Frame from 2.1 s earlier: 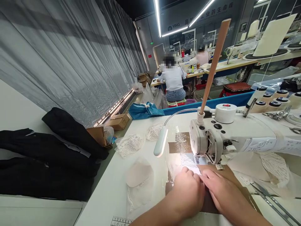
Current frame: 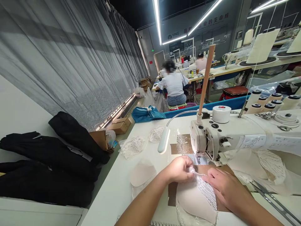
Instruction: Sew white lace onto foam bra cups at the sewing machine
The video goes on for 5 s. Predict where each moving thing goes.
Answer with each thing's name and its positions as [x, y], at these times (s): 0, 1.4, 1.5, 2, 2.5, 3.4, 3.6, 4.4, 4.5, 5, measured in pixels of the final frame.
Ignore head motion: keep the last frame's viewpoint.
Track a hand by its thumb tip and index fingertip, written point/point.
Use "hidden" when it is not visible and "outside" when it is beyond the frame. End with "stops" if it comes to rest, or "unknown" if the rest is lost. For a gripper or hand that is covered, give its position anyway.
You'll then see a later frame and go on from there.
foam bra cup with white lace: [196, 200] [190, 185] [190, 182] [191, 181] [191, 182] [188, 178] [188, 178] [186, 173] [186, 170] [181, 159]
left hand: [194, 178]/[191, 175] [191, 175]/[200, 164] [190, 174]/[199, 165] [194, 180]/[192, 183] [191, 176]/[191, 179] [198, 189]/[206, 185] [199, 188]/[207, 184] [194, 183]/[201, 173] [193, 180]/[200, 171] [193, 171]/[199, 167]
right hand: [214, 181]/[207, 184] [211, 177]/[201, 174] [211, 179]/[203, 179] [216, 177]/[208, 177] [215, 185]/[208, 189] [219, 191]/[210, 193] [219, 188]/[207, 187] [215, 184]/[206, 185] [213, 181]/[207, 184] [213, 176]/[201, 171]

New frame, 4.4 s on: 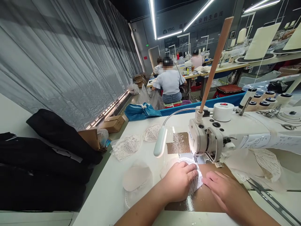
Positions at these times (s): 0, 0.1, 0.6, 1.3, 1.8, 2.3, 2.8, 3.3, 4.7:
foam bra cup with white lace: [183, 174] [183, 170] [178, 159] [177, 154] [182, 174] [189, 187] [188, 185] [187, 186] [181, 162]
left hand: [192, 184]/[199, 174] [190, 181]/[198, 171] [190, 171]/[196, 166] [188, 166]/[194, 161] [189, 171]/[186, 167] [196, 176]/[196, 170] [195, 178]/[195, 178] [196, 182]/[198, 169] [192, 169]/[194, 162]
right hand: [213, 184]/[204, 185] [211, 181]/[204, 184] [211, 176]/[198, 170] [208, 174]/[196, 167] [208, 173]/[197, 169] [206, 177]/[200, 179] [207, 178]/[202, 183] [207, 175]/[201, 178] [207, 173]/[195, 166]

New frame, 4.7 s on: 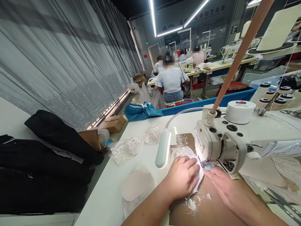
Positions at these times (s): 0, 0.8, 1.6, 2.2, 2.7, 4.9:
left hand: [199, 176]/[201, 168] [203, 188]/[206, 180] [205, 190]/[206, 178] [204, 189]/[206, 179] [204, 189]/[205, 182] [201, 181]/[203, 177]
right hand: [216, 180]/[201, 171] [219, 182]/[206, 178] [221, 182]/[205, 171] [220, 185]/[205, 183] [218, 183]/[204, 178] unknown

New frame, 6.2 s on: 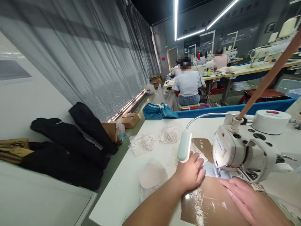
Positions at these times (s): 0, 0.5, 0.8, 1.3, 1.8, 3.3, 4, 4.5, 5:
foam bra cup with white lace: [192, 158] [184, 153] stops
foam bra cup with white lace: [153, 180] [154, 185] [190, 215] [216, 211] [219, 211] [207, 195] [206, 196] [205, 190] [205, 191]
left hand: [206, 171]/[204, 165] [155, 166]/[154, 165] [185, 203]/[185, 195] [225, 199]/[209, 188] [214, 191]/[215, 185] [215, 191]/[220, 181] [221, 201]/[220, 188] [217, 192]/[218, 180] [221, 196]/[223, 184]
right hand: [232, 193]/[219, 180] [231, 192]/[218, 182] [232, 191]/[222, 184] [232, 210]/[239, 222] [231, 199]/[222, 190] [236, 189]/[223, 178] [235, 193]/[221, 189] [236, 190]/[218, 179] [236, 191]/[220, 179]

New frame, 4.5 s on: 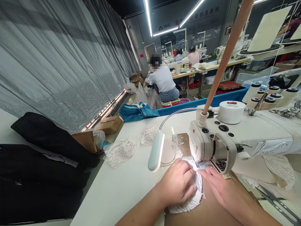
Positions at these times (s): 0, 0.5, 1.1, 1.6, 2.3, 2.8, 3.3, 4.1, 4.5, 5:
foam bra cup with white lace: [187, 187] [187, 187] [188, 180] [186, 174] [185, 173] [185, 172] [185, 171] stops
left hand: [196, 188]/[197, 175] [200, 191]/[201, 178] [196, 181]/[200, 173] [193, 176]/[197, 166] [191, 182]/[188, 185] [197, 192]/[200, 178] [196, 191]/[198, 175] [193, 192]/[199, 186] stops
right hand: [212, 180]/[198, 172] [213, 181]/[199, 172] [213, 180]/[199, 170] [210, 179]/[198, 170] [212, 181]/[200, 172] [218, 186]/[198, 176] [218, 182]/[200, 171] [218, 196]/[202, 193] [217, 194]/[204, 194] [219, 196]/[201, 190]

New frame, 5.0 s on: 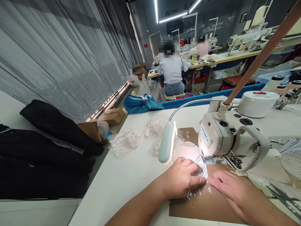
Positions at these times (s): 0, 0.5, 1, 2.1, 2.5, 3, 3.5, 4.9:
foam bra cup with white lace: [190, 163] [190, 162] [187, 156] [195, 177] [190, 173] [189, 172] [188, 166] [186, 161]
left hand: [198, 186]/[207, 180] [197, 179]/[205, 167] [199, 174]/[205, 168] [197, 179]/[190, 177] [201, 187]/[204, 179] [200, 189]/[210, 176] [199, 184]/[206, 171] [200, 173]/[204, 165]
right hand: [225, 190]/[207, 183] [226, 188]/[207, 182] [226, 177]/[205, 166] [224, 175]/[208, 167] [224, 176]/[208, 170] [222, 178]/[207, 173] [219, 176]/[206, 167] [214, 179]/[207, 177]

